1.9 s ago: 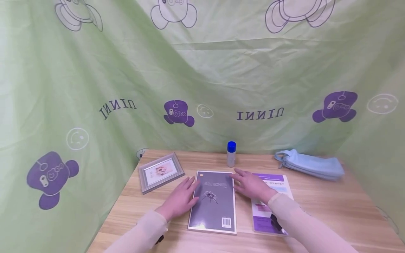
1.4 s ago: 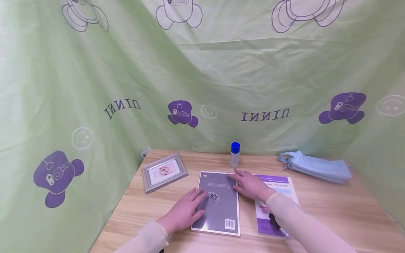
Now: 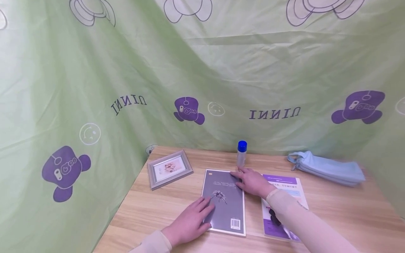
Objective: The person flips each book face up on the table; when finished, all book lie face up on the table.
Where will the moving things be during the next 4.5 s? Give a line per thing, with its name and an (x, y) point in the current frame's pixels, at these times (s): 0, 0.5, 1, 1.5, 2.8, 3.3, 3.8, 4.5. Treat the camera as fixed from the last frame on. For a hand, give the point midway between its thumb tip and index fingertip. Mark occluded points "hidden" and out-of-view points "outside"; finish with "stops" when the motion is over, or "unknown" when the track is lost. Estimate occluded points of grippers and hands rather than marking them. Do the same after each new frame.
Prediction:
left hand: (213, 216) (212, 218) (214, 221) (214, 222) (215, 222) (213, 223) (209, 223) (207, 221)

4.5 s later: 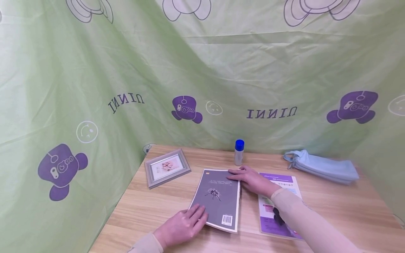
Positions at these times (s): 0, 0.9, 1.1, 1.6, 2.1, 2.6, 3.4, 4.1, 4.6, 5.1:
book with grey back and BK figurine front cover: (217, 198) (214, 196) (214, 196) (214, 195) (215, 194) (216, 193) (217, 187) (217, 183) (217, 181) (216, 180)
left hand: (204, 219) (196, 213) (197, 213) (196, 212) (194, 208) (193, 206) (194, 201) (191, 194) (189, 193) (188, 190)
right hand: (233, 180) (234, 180) (235, 179) (235, 178) (236, 177) (237, 176) (239, 173) (241, 169) stops

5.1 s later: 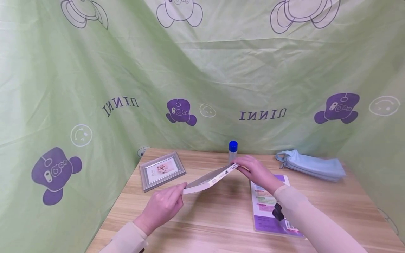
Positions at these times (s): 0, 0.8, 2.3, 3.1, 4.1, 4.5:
book with grey back and BK figurine front cover: (210, 180) (208, 177) (206, 173) (205, 174) (206, 175) (207, 176)
left hand: (183, 190) (180, 186) (176, 179) (176, 179) (176, 179) (175, 176)

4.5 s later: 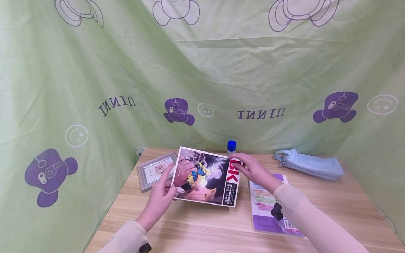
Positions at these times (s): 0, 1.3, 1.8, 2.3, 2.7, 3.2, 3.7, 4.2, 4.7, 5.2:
book with grey back and BK figurine front cover: (206, 176) (207, 182) (207, 185) (207, 191) (206, 193) (206, 196) stops
left hand: (173, 177) (177, 181) (178, 185) (179, 188) (178, 189) (181, 193) (179, 196) (182, 197) (182, 199) (185, 188)
right hand: (232, 162) (228, 168) (226, 170) (225, 177) (224, 179) (222, 183) (221, 186) (220, 187) (221, 188) (226, 194)

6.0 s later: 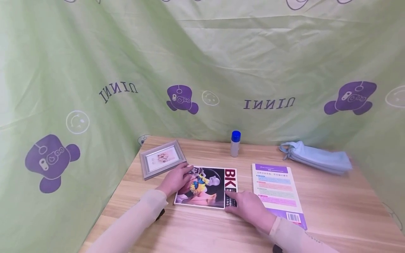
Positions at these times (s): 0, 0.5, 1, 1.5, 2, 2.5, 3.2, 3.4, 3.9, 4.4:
left hand: (192, 172) (190, 175) (187, 180) (186, 186) (188, 191) (189, 192) (189, 193) stops
right hand: (225, 203) (228, 198) (230, 192) (232, 185) (234, 180) (233, 178) (229, 172) (228, 171) (225, 166) (226, 158)

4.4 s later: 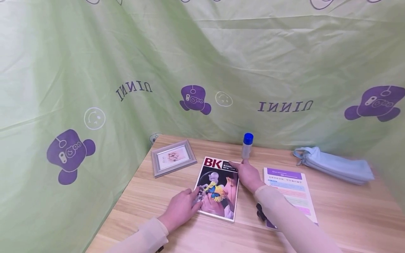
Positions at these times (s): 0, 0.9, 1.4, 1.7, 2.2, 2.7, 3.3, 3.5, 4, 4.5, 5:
left hand: (200, 197) (201, 198) (201, 197) (214, 198) (244, 200) (267, 209) (282, 220) (283, 222) (282, 228) (281, 226) (279, 222)
right hand: (237, 160) (231, 162) (233, 166) (250, 172) (281, 178) (296, 178) stops

